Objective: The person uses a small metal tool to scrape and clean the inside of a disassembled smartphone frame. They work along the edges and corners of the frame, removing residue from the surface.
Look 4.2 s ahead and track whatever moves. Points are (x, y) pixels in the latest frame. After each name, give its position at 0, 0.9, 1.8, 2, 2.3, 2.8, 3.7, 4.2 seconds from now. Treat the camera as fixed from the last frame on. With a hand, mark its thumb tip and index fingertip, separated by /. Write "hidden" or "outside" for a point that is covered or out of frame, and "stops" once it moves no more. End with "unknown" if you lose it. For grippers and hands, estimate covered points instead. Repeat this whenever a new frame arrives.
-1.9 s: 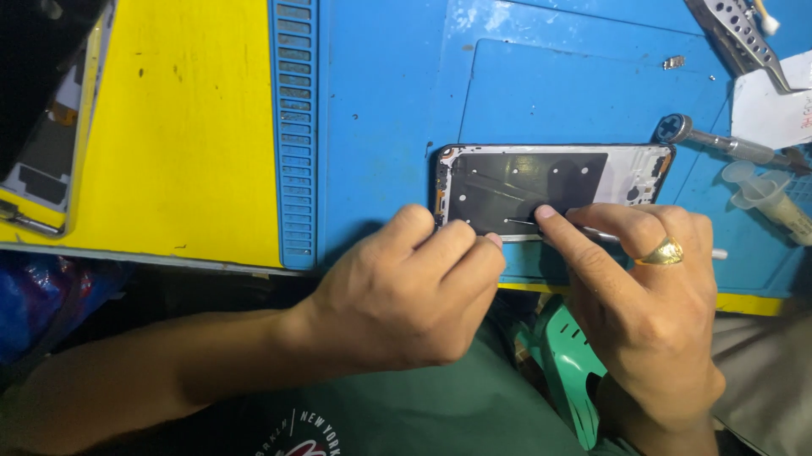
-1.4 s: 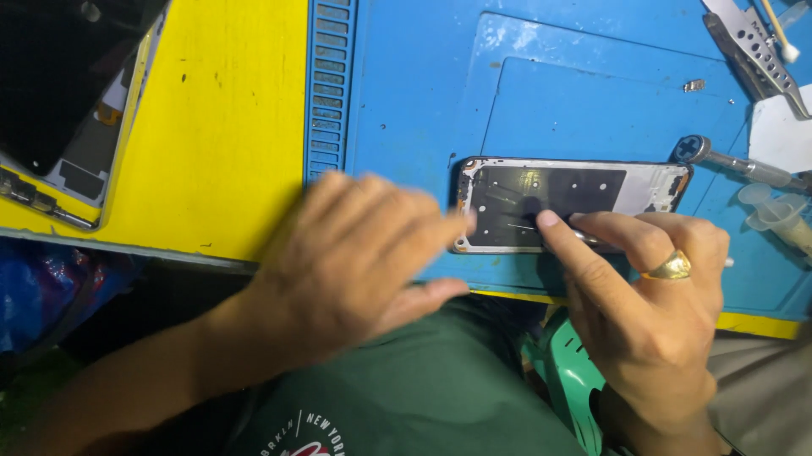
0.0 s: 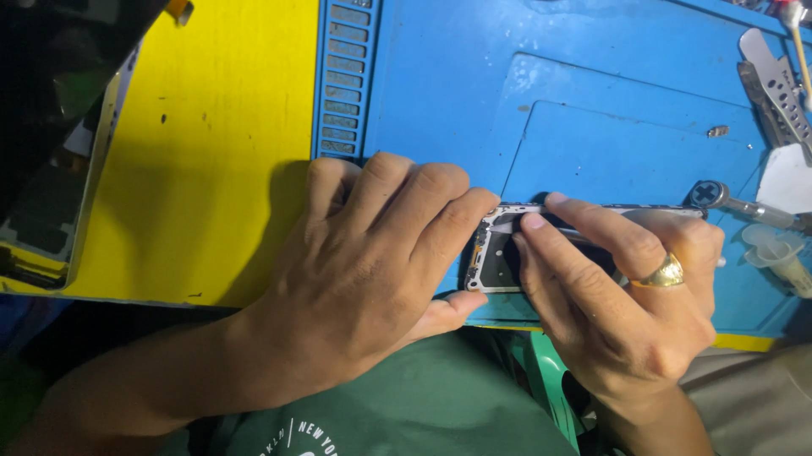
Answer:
left hand: (479, 290)/(465, 208) (476, 297)/(470, 204) (479, 301)/(472, 202) (476, 301)/(471, 203) (475, 307)/(473, 200) (482, 302)/(473, 200) stops

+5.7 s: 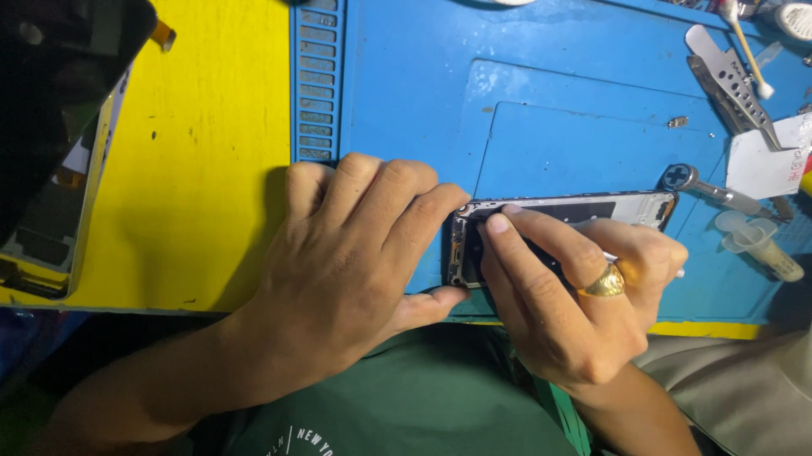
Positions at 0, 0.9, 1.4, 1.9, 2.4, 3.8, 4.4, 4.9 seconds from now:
metal precision knife: (565, 244) (564, 245) (552, 254) (555, 259) (558, 251) (516, 336) (506, 339) (506, 338)
left hand: (463, 294)/(442, 198) (464, 289)/(444, 200) (457, 294)/(442, 199) (454, 299)/(441, 206) (461, 303)/(443, 201) (453, 298)/(442, 198) stops
right hand: (503, 233)/(496, 220) (502, 238)/(493, 220) (490, 234)/(493, 217) (488, 229)/(491, 220) (501, 226)/(500, 215) (482, 329)/(491, 301) (467, 317)/(486, 304) (470, 313)/(487, 302)

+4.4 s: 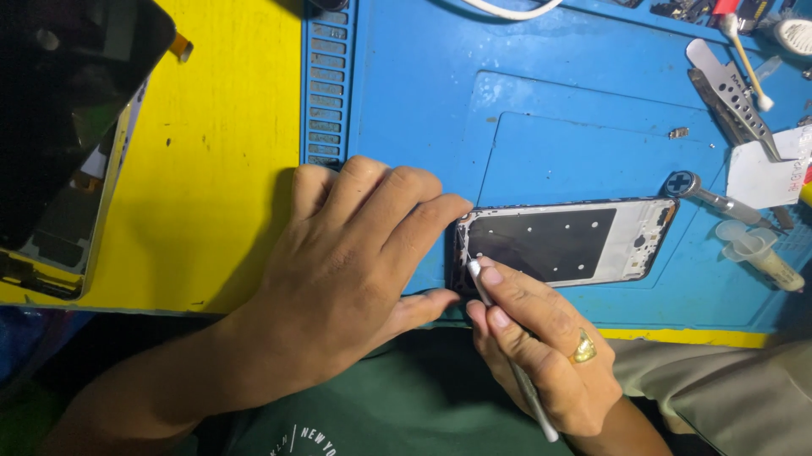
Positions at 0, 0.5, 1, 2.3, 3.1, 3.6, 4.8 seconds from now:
smartphone frame with black panel: (562, 243) (565, 244) (564, 246) (564, 246) (595, 288) (601, 199) (564, 184)
metal precision knife: (509, 343) (509, 342) (563, 335) (550, 327) (730, 365) (637, 332) (573, 292)
left hand: (451, 302)/(454, 207) (452, 301)/(452, 209) (468, 308)/(454, 208) (411, 359)/(346, 360) (589, 306)/(592, 265) (571, 239)/(511, 193) (540, 222)/(525, 170)
right hand: (471, 321)/(490, 309) (474, 318)/(491, 307) (525, 301)/(552, 304) (508, 318)/(543, 306) (689, 383)/(760, 378) (599, 333)/(571, 309) (518, 286)/(514, 284)

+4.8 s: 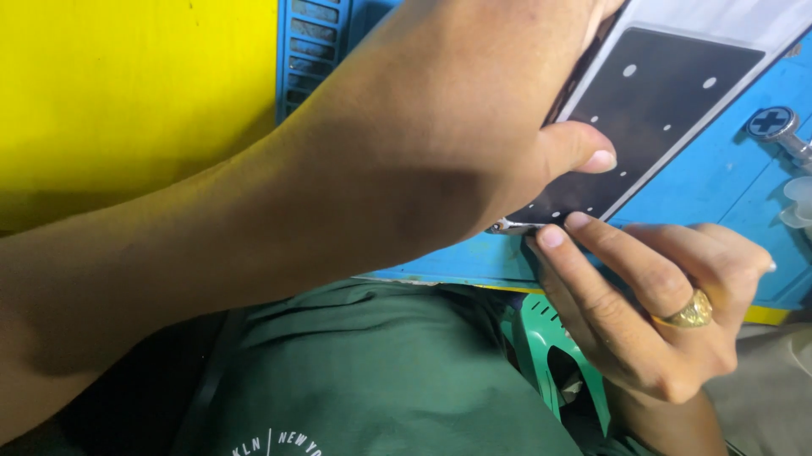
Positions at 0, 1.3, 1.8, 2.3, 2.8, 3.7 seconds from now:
smartphone frame with black panel: (653, 89) (657, 80) (665, 77) (662, 79) (660, 81) outside
metal precision knife: (628, 244) (621, 243) (622, 243) (654, 212) (629, 265) (773, 177)
left hand: (608, 144)/(610, 56) (606, 150)/(569, 70) (609, 148)/(588, 72) (612, 145)/(570, 85) (614, 157)/(570, 82) unknown
right hand: (552, 235)/(549, 231) (553, 227)/(550, 223) (555, 225)/(550, 222) (583, 186)/(587, 179) (544, 248)/(548, 239) (734, 177)/(746, 129)

